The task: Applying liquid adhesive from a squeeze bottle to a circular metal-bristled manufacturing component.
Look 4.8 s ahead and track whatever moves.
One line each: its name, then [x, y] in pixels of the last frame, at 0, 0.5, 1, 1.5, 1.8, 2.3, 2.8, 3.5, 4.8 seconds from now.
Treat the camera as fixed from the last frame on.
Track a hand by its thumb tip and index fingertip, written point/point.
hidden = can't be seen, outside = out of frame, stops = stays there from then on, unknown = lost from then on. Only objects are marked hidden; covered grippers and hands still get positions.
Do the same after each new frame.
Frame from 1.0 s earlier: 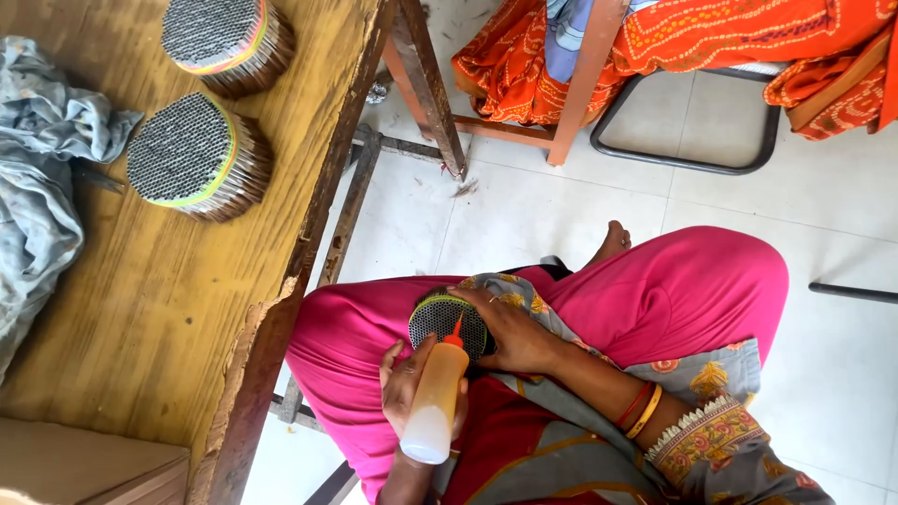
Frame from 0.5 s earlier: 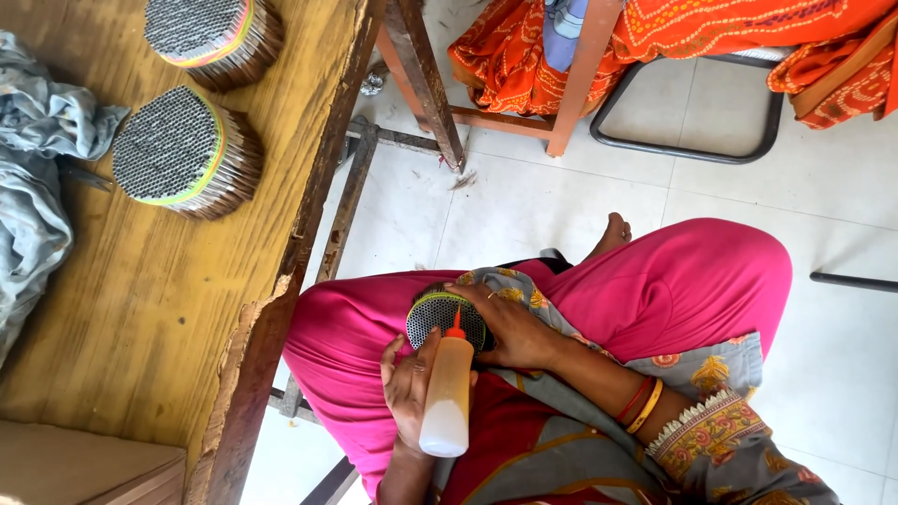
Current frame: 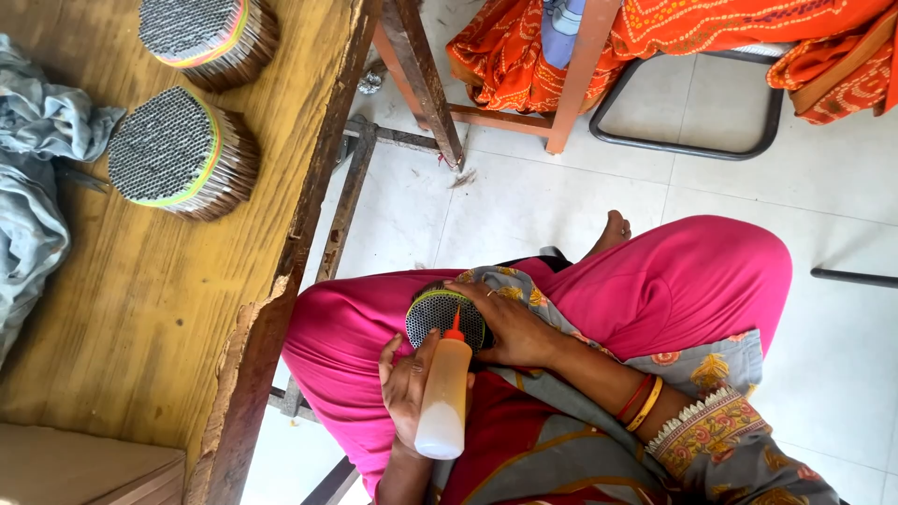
left hand: [472, 366]/[436, 341] [472, 368]/[436, 344] [471, 373]/[433, 347] [470, 377]/[434, 348] [471, 374]/[437, 350] [470, 374]/[434, 346] [471, 378]/[435, 350] [472, 380]/[436, 349] [473, 388]/[435, 355]

